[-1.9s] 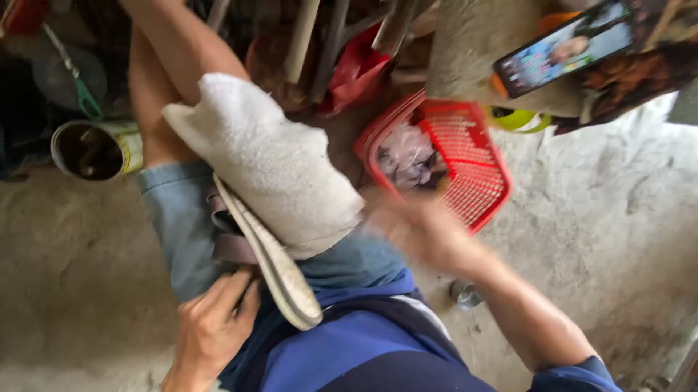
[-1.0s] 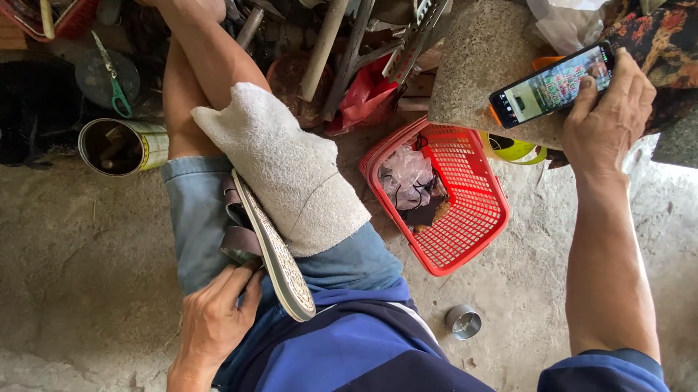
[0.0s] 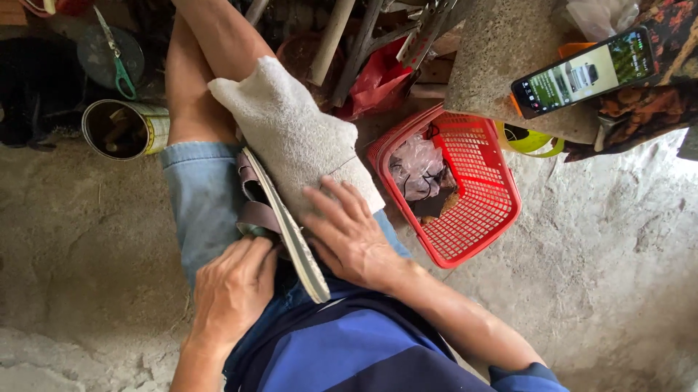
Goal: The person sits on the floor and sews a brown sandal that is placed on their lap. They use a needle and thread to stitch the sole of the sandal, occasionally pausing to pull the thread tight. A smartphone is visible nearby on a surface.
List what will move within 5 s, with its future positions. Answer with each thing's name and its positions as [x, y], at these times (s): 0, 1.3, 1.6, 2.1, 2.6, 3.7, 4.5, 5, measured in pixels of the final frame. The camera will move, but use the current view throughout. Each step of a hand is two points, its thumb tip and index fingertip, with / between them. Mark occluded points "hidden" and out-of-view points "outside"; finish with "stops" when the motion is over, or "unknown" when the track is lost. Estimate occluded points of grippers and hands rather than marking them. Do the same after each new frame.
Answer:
brown sandal with white sole: [277, 223] [271, 225] [271, 224] [272, 225] [273, 225] [269, 226] [267, 233] [264, 232]
thin dark thread: [340, 167] [340, 167] [340, 167] [340, 167] [340, 167] hidden [353, 208] [359, 205]
left hand: [271, 252]/[270, 250] [266, 251]/[265, 247] [265, 251]/[265, 246] [266, 251]/[264, 246] [268, 251]/[266, 246] [261, 256]/[262, 255] [257, 266]/[264, 258] [260, 271]/[262, 256]
right hand: [312, 243]/[303, 216] [611, 78]/[665, 37] [617, 75]/[664, 35] [627, 73]/[660, 33] [634, 74]/[666, 35] [322, 272]/[320, 275] [315, 274]/[301, 256] [301, 241]/[295, 227]

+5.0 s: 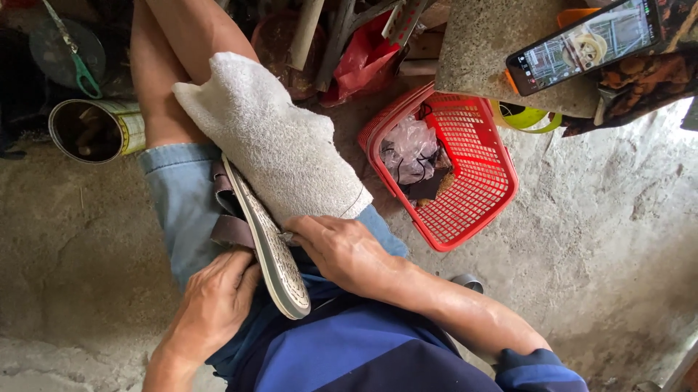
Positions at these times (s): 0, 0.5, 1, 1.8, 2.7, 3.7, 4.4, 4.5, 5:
brown sandal with white sole: [258, 234] [260, 237] [225, 246] [284, 222] [305, 196] [296, 202] [295, 203] [295, 204] [269, 226]
stitching awl with dark handle: hidden hidden [160, 320] [211, 305] [304, 240] [313, 257] [305, 239] [286, 257] [207, 331]
left hand: [258, 273]/[259, 258] [259, 270]/[247, 264] [191, 315]/[162, 332] [239, 286]/[244, 289] [316, 237]/[307, 229] [318, 256]/[309, 257] [283, 244]/[283, 240] [293, 259]/[295, 246] [238, 313]/[236, 310]
right hand: [297, 242]/[290, 228] [308, 259]/[284, 221] [300, 261]/[281, 241] [318, 284]/[314, 223] [371, 210]/[376, 231] [356, 233]/[359, 240] [354, 236]/[356, 240] [353, 238]/[356, 243] [386, 223]/[388, 233]

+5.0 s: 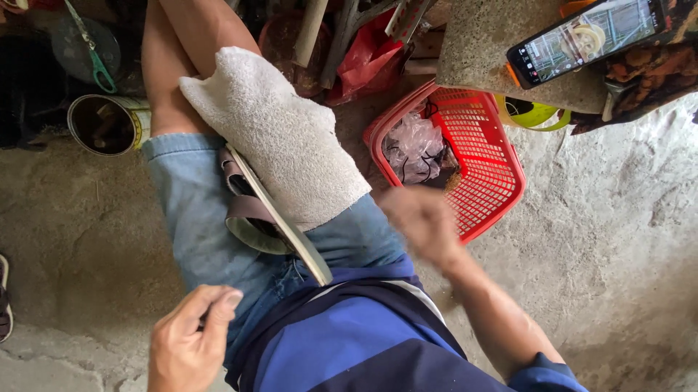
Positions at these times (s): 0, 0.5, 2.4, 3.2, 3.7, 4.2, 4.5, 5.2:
brown sandal with white sole: [268, 213] [268, 213] hidden [342, 222] [318, 237] [313, 228] stops
left hand: [235, 300]/[233, 297] [238, 275]/[234, 250] unknown
right hand: [382, 215]/[385, 225] [340, 219]/[330, 186] unknown

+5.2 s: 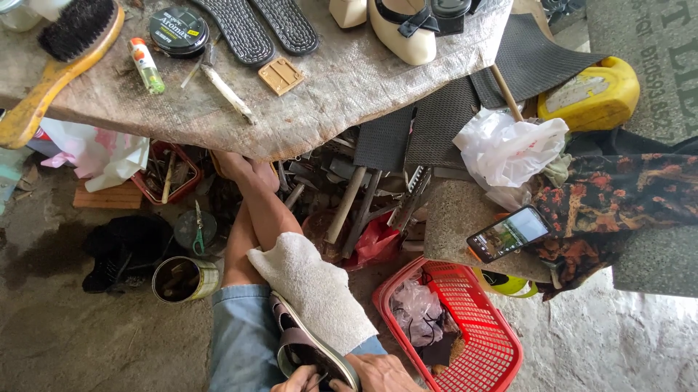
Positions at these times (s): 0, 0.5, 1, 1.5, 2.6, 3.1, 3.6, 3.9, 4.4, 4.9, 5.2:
brown sandal with white sole: [308, 346] [307, 347] [308, 348] [310, 344] [324, 325] [320, 323] [318, 324] [318, 323] [323, 329] [313, 346] [315, 347]
stitching awl with dark handle: hidden hidden [320, 381] [320, 378] hidden [329, 362] [332, 344] [334, 344] [328, 353] hidden hidden
left hand: [208, 139]/[220, 137] [209, 138]/[223, 140] [211, 141]/[224, 143] [214, 137]/[225, 136] [287, 366]/[289, 349] outside/[320, 361] [323, 390]/[326, 347] [325, 391]/[328, 347] [313, 391]/[323, 352] outside/[314, 373] outside/[321, 367]
right hand: [338, 385]/[347, 372] [336, 386]/[343, 371] [340, 388]/[346, 379] [340, 384]/[352, 378] [370, 348]/[367, 360] [379, 336]/[365, 340] [372, 340]/[363, 341] [373, 339]/[363, 341] [362, 366]/[362, 361] outside/[336, 363] outside/[339, 363]

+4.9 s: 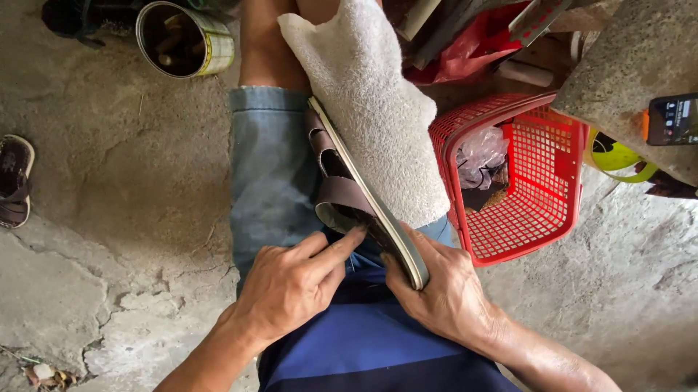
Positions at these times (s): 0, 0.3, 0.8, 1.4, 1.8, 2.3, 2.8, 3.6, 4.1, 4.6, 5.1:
brown sandal with white sole: [362, 196] [364, 196] [361, 194] [328, 206] [330, 203] [337, 203] [335, 204] [295, 196] [333, 195] [374, 174] [371, 171]
stitching awl with dark handle: hidden hidden hidden hidden hidden hidden hidden [229, 256] [273, 244] [326, 229] [329, 241]
left hand: [337, 257]/[359, 229] [349, 256]/[369, 225] [351, 249]/[367, 225] [302, 245]/[321, 236] [308, 247]/[313, 236] [322, 238]/[326, 238] [326, 239]/[324, 245] [254, 257]/[225, 261] [333, 266]/[298, 258] [341, 242]/[327, 239] [352, 238]/[341, 257]
right hand: [391, 267]/[389, 224] [392, 267]/[392, 224] [386, 267]/[387, 231] [374, 225]/[369, 211] [392, 271]/[379, 276] [377, 265]/[364, 248] [371, 236]/[359, 226] [365, 247]/[356, 235] [411, 325]/[394, 335] [415, 230]/[414, 228] [411, 224]/[416, 236]

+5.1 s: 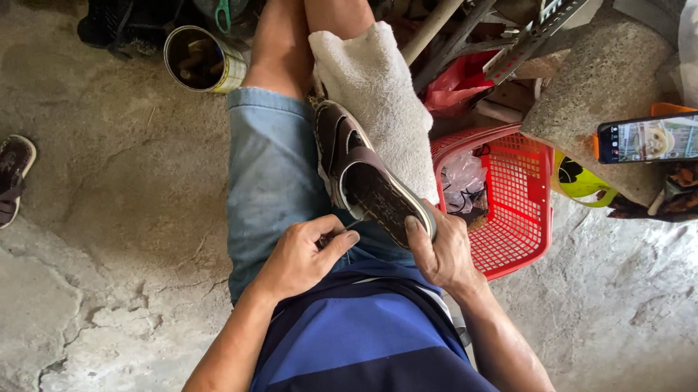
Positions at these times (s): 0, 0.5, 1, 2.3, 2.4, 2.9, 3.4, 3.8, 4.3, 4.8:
brown sandal with white sole: [369, 176] [365, 174] [364, 172] [359, 174] [359, 171] [358, 174] [355, 192] [346, 192] [367, 182] [356, 179]
stitching awl with dark handle: [330, 236] [338, 230] [347, 219] [361, 209] [361, 205] [314, 243] [311, 271] [338, 268] [376, 251] [366, 245]
left hand: [352, 233]/[341, 252] [357, 226]/[343, 251] [365, 217]/[360, 189] [354, 206]/[353, 202] [352, 204]/[351, 199] [341, 244]/[348, 245] [336, 265]/[351, 253] [351, 267]/[359, 250] [375, 252]/[385, 239] [369, 251]/[377, 233]
right hand: [405, 221]/[410, 235] [414, 205]/[420, 224] [415, 203]/[418, 223] [401, 213]/[406, 231] [400, 213]/[406, 231] [387, 214]/[399, 228] [500, 231]/[503, 268] [424, 251]/[414, 226] [408, 251]/[404, 235] outside

